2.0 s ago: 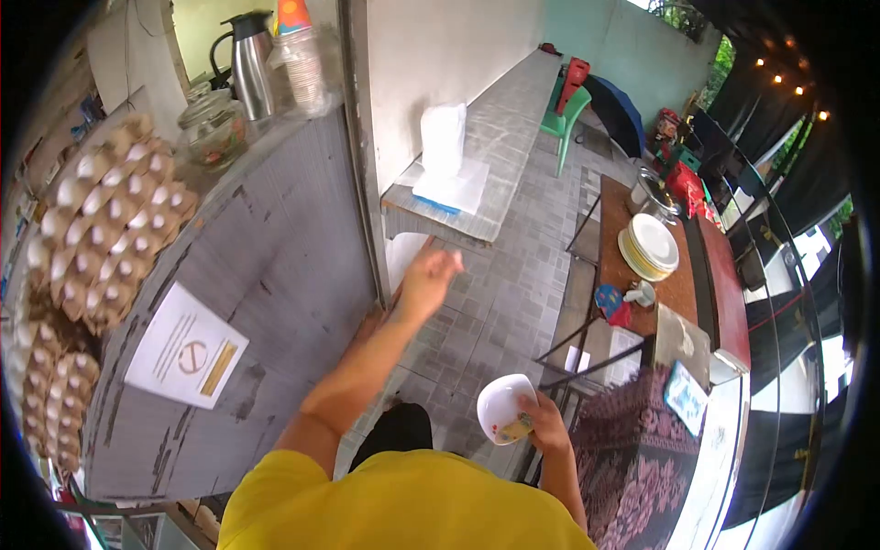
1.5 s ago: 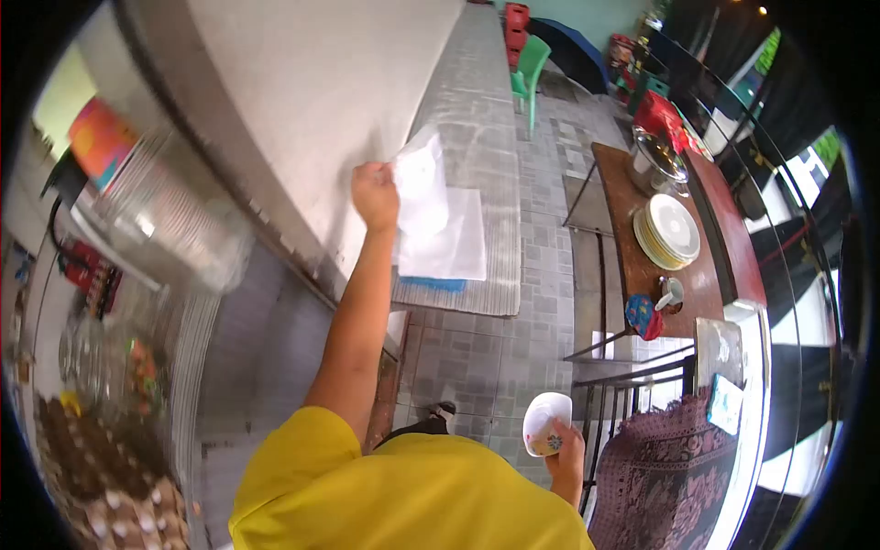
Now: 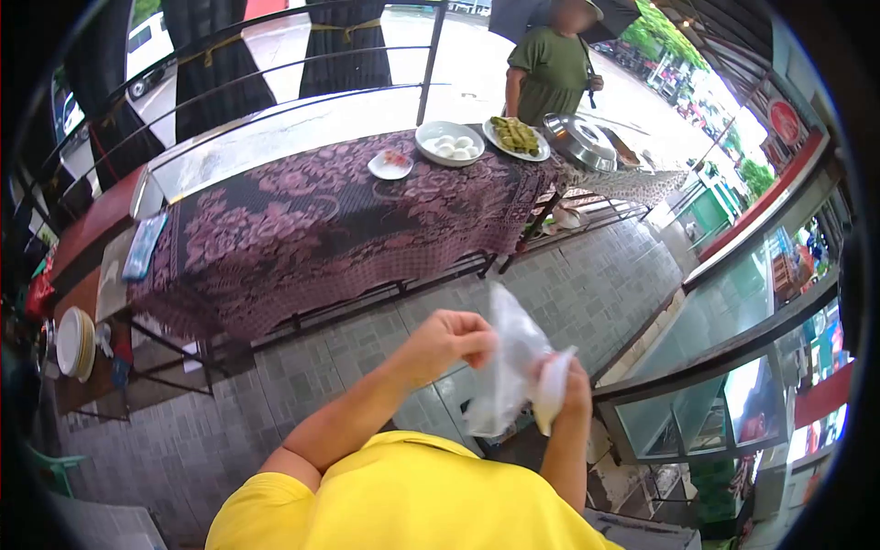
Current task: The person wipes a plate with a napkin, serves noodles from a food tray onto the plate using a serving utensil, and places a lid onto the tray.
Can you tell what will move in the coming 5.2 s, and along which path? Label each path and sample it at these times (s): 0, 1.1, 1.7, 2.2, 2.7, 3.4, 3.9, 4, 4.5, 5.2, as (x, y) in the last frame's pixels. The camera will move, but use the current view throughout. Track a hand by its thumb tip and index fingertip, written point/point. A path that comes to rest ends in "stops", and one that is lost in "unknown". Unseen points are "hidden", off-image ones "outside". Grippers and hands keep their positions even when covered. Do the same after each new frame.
small white floral bowl: (553, 390) (688, 213) (683, 202) (668, 169) (661, 171) (609, 206) (418, 243) (358, 243) (119, 383) hidden
clear plastic bag: (506, 360) (668, 188) (674, 174) (679, 153) (669, 161) (652, 209) (534, 221) (476, 269) (100, 441) hidden
left hand: (492, 338)/(495, 344) (659, 185)/(664, 196) (670, 169)/(673, 173) (670, 164)/(667, 161) (648, 160)/(646, 162) (630, 225)/(627, 224) (493, 281)/(491, 283) (442, 327)/(440, 333) (156, 461)/(160, 461) unknown
right hand: (555, 370)/(546, 365) (688, 203)/(680, 209) (685, 194)/(679, 194) (671, 163)/(666, 166) (656, 162)/(655, 165) (603, 203)/(603, 210) (403, 244)/(404, 247) (339, 245)/(342, 254) (113, 391)/(121, 398) unknown

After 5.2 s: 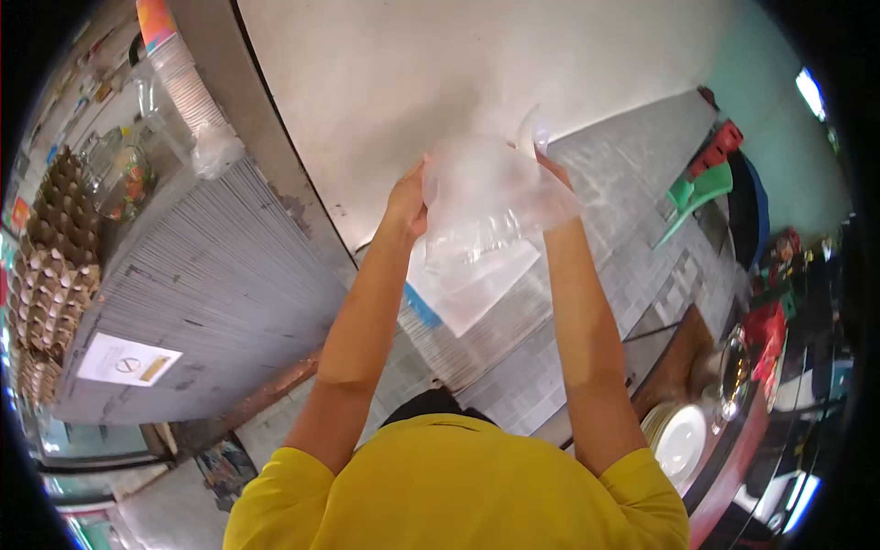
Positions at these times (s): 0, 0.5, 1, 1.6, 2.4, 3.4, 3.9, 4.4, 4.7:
small white floral bowl: (531, 140) (487, 229) (524, 285) (540, 324) (688, 414) (644, 509) outside outside outside
large white plate: hidden hidden hidden (683, 437) (673, 451) outside outside outside outside
left hand: (432, 153)/(448, 151) (432, 232)/(433, 230) (497, 272)/(493, 276) (550, 307)/(544, 304) (700, 400)/(689, 403) (656, 513)/(651, 514) outside outside outside
right hand: (532, 152)/(511, 151) (499, 216)/(489, 213) (517, 262)/(511, 265) (672, 445)/(672, 447) (665, 476)/(657, 489) outside outside outside outside

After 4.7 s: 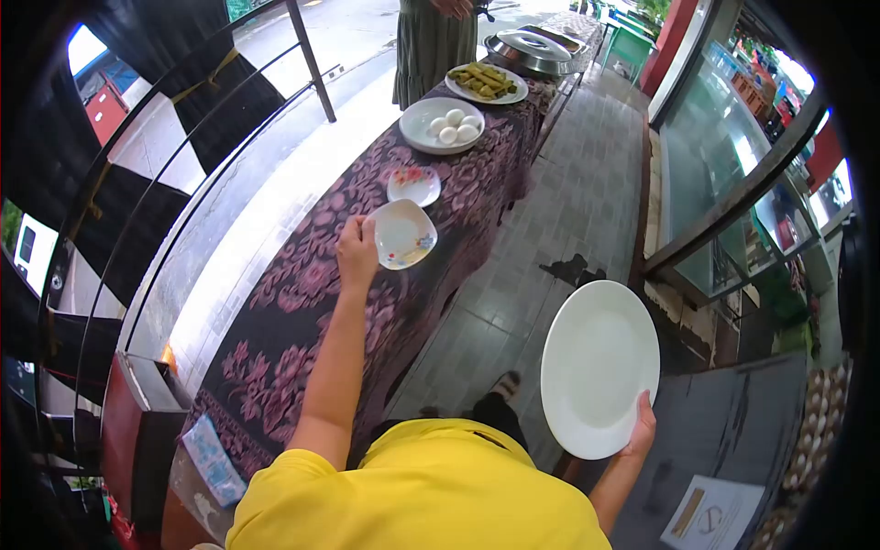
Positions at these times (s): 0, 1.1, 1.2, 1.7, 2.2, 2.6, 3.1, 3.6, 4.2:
small white floral bowl: (400, 234) (414, 185) (414, 185) (414, 185) (414, 185) (414, 185) (414, 185) hidden hidden
large white plate: (600, 368) (604, 93) (600, 85) (598, 53) (585, 40) (586, 44) (633, 106) (738, 211) (772, 259)
left hand: (370, 222)/(368, 223) (516, 6)/(501, 1) (536, 39)/(526, 39) (585, 49)/(584, 54) (577, 41)/(571, 46) (596, 51)/(584, 53) (660, 133)/(643, 134) (757, 202)/(744, 207) (770, 231)/(763, 244)
right hand: (647, 389)/(629, 375) (634, 90)/(624, 93) (628, 81)/(618, 84) (613, 44)/(602, 49) (602, 31)/(590, 37) (580, 27)/(574, 36) (606, 67)/(604, 84) (743, 231)/(738, 243) (790, 294)/(781, 290)

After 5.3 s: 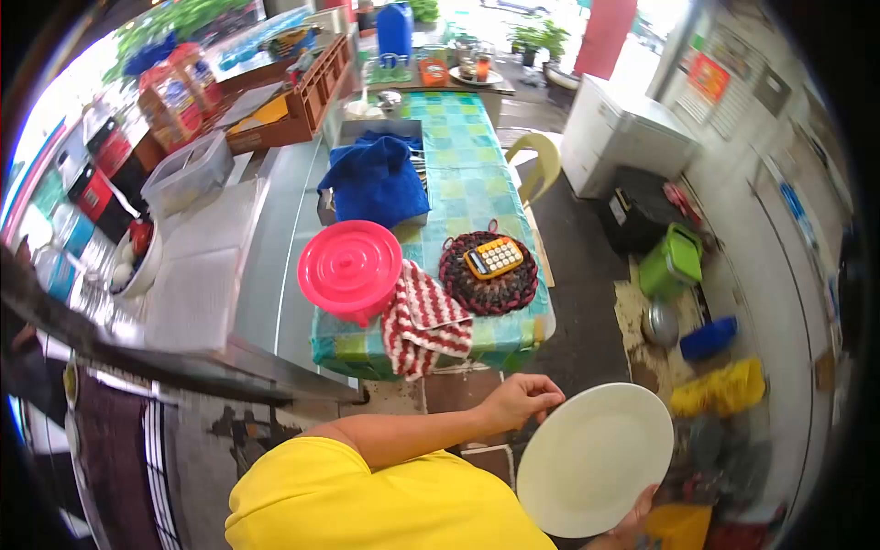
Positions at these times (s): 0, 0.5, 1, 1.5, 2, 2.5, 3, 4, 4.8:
large white plate: (595, 459) (678, 299) (657, 182) (584, 103) (537, 91) (533, 112) (531, 108) (497, 107) (516, 112)
cream napkin holder box: hidden hidden hidden hidden (398, 6) (398, 6) (348, 17) (445, 87) (440, 100)
left hand: (553, 399)/(558, 401) (664, 259)/(670, 285) (637, 171)/(640, 181) (571, 101)/(566, 107) (553, 95)/(540, 99) (562, 118)/(547, 123) (567, 97)/(556, 110) (525, 110)/(513, 118) (549, 109)/(537, 118)
right hand: (656, 480)/(640, 457) (719, 311)/(700, 306) (682, 174)/(669, 177) (599, 91)/(594, 97) (508, 22)/(503, 18) (500, 58)/(491, 59) (346, 14)/(338, 3) (456, 89)/(453, 89) (444, 95)/(442, 98)

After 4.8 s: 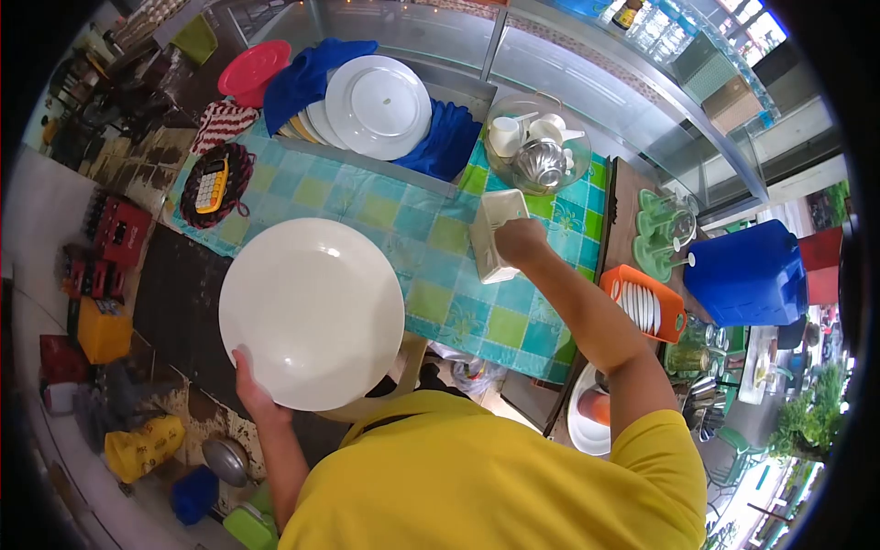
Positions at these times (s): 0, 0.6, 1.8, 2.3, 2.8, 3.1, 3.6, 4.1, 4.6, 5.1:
large white plate: (312, 313) (308, 324) (367, 290) (341, 310) (221, 402) (149, 431) (104, 368) (73, 279) (74, 200) (122, 105)
white paper napkin: hidden hidden (516, 253) (486, 199) (187, 377) (161, 402) (106, 337) (84, 274) (88, 198) (131, 78)
left hand: (236, 350)/(258, 327) (239, 372)/(258, 345) (291, 318)/(313, 300) (272, 332)/(298, 317) (186, 420)/(205, 402) (140, 457)/(150, 440) (98, 401)/(105, 386) (64, 311)/(70, 299) (62, 215)/(71, 207) (107, 112)/(119, 108)
right hand: (510, 248)/(509, 248) (506, 267)/(495, 262) (524, 231)/(526, 213) (528, 195)/(526, 178) (209, 396)/(187, 388) (186, 419)/(161, 410) (120, 345)/(104, 340) (94, 278)/(82, 279) (91, 209)/(85, 203) (131, 93)/(126, 82)

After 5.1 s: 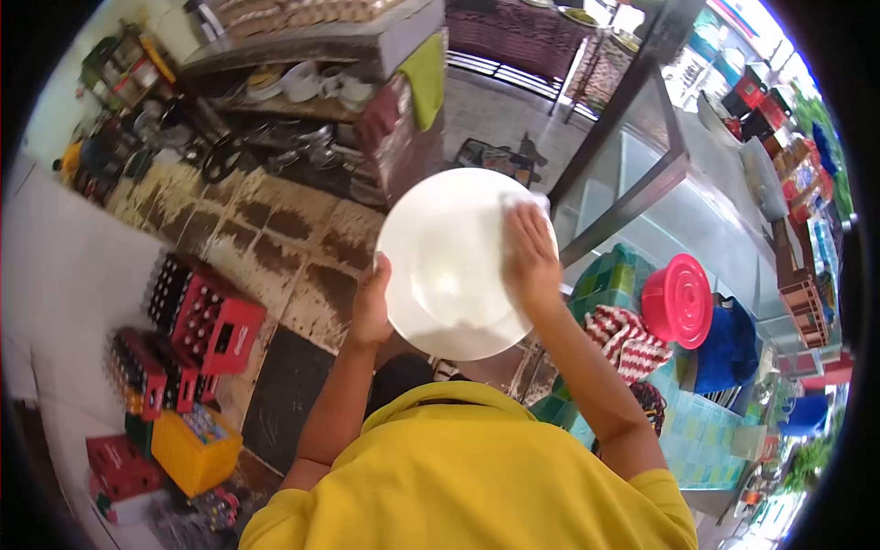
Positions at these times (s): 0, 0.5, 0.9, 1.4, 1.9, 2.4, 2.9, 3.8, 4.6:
large white plate: (466, 264) (477, 85) (525, 55) (535, 20) (553, 10) (581, 25) (637, 40) (703, 93) (679, 80)
white paper napkin: (525, 206) (536, 108) (531, 26) (556, 33) (546, 10) (588, 14) (630, 45) (695, 90) (692, 91)
left hand: (384, 254)/(412, 246) (427, 68)/(441, 78) (490, 41)/(497, 49) (505, 5)/(515, 13) outside/(536, 3) (559, 9)/(566, 17) (622, 28)/(626, 34) (694, 84)/(696, 89) (669, 68)/(668, 73)
right hand: (521, 253)/(510, 212) (541, 134)/(529, 112) (531, 46)/(526, 26) (561, 47)/(555, 32) (550, 17)/(542, 8) (594, 18)/(597, 14) (630, 49)/(630, 42) (695, 95)/(693, 87) (697, 100)/(692, 90)

